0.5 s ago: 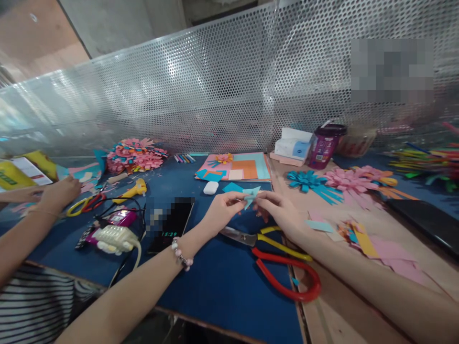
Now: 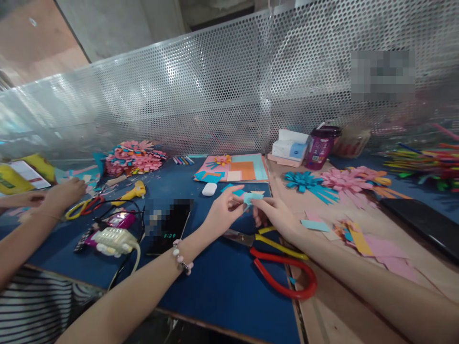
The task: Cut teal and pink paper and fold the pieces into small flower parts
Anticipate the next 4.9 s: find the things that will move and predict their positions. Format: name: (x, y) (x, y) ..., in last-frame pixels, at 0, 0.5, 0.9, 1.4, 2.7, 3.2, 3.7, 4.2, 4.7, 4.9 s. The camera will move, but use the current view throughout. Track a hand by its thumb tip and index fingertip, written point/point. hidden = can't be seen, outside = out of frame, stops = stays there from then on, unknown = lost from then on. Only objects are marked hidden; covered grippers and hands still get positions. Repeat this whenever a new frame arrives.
left hand: (248, 206)/(246, 187) (247, 206)/(249, 201) (246, 207)/(249, 202) (246, 208)/(251, 202) (252, 205)/(247, 190) (254, 209)/(249, 190) (252, 207)/(245, 188) (244, 197)/(250, 199) (247, 201)/(251, 204) (246, 200)/(249, 203)
right hand: (252, 199)/(256, 216) (252, 204)/(252, 211) (250, 204)/(256, 212) (250, 205)/(255, 212) (254, 198)/(248, 199) (255, 201)/(248, 203) (250, 201)/(248, 204) (251, 204)/(254, 213) stops

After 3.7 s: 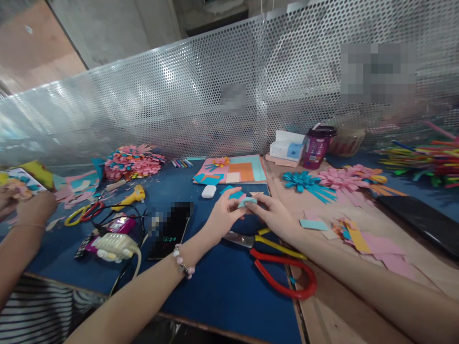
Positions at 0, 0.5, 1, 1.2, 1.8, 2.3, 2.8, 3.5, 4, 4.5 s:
left hand: (251, 209)/(244, 189) (243, 199)/(249, 201) (246, 203)/(250, 206) (245, 202)/(248, 205) (245, 205)/(248, 202) (243, 202)/(245, 199) (246, 206)/(246, 197) (246, 203)/(248, 202) (241, 201)/(243, 201) (239, 198)/(243, 199)
right hand: (249, 203)/(247, 206) (250, 205)/(253, 214) (250, 207)/(251, 214) (248, 207)/(250, 213) (250, 208)/(249, 211) (249, 206)/(252, 199) (251, 201)/(249, 201) (251, 203)/(249, 201) (249, 208)/(244, 204) (254, 209)/(238, 203)

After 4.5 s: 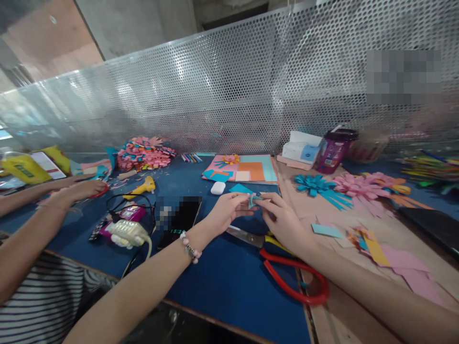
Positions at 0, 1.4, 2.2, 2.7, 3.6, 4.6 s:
left hand: (251, 196)/(254, 198) (257, 205)/(260, 200) (258, 206)/(255, 195) (260, 209)/(259, 199) (260, 207)/(257, 209) (255, 201)/(254, 201)
right hand: (266, 209)/(250, 201) (265, 201)/(258, 199) (261, 205)/(259, 208) (262, 203)/(259, 208) (263, 203)/(261, 207) (265, 206)/(257, 202)

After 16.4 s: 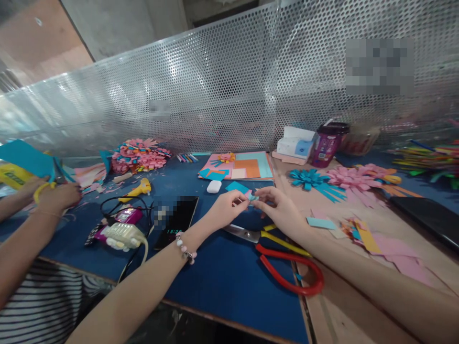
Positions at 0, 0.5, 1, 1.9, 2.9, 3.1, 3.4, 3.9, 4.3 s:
right hand: (256, 201)/(255, 196) (257, 201)/(257, 195) (256, 201)/(253, 199) (257, 201)/(255, 199) (257, 199)/(258, 196) (257, 199)/(255, 195) (257, 199)/(254, 202) (256, 199)/(255, 204) (257, 200)/(256, 205)

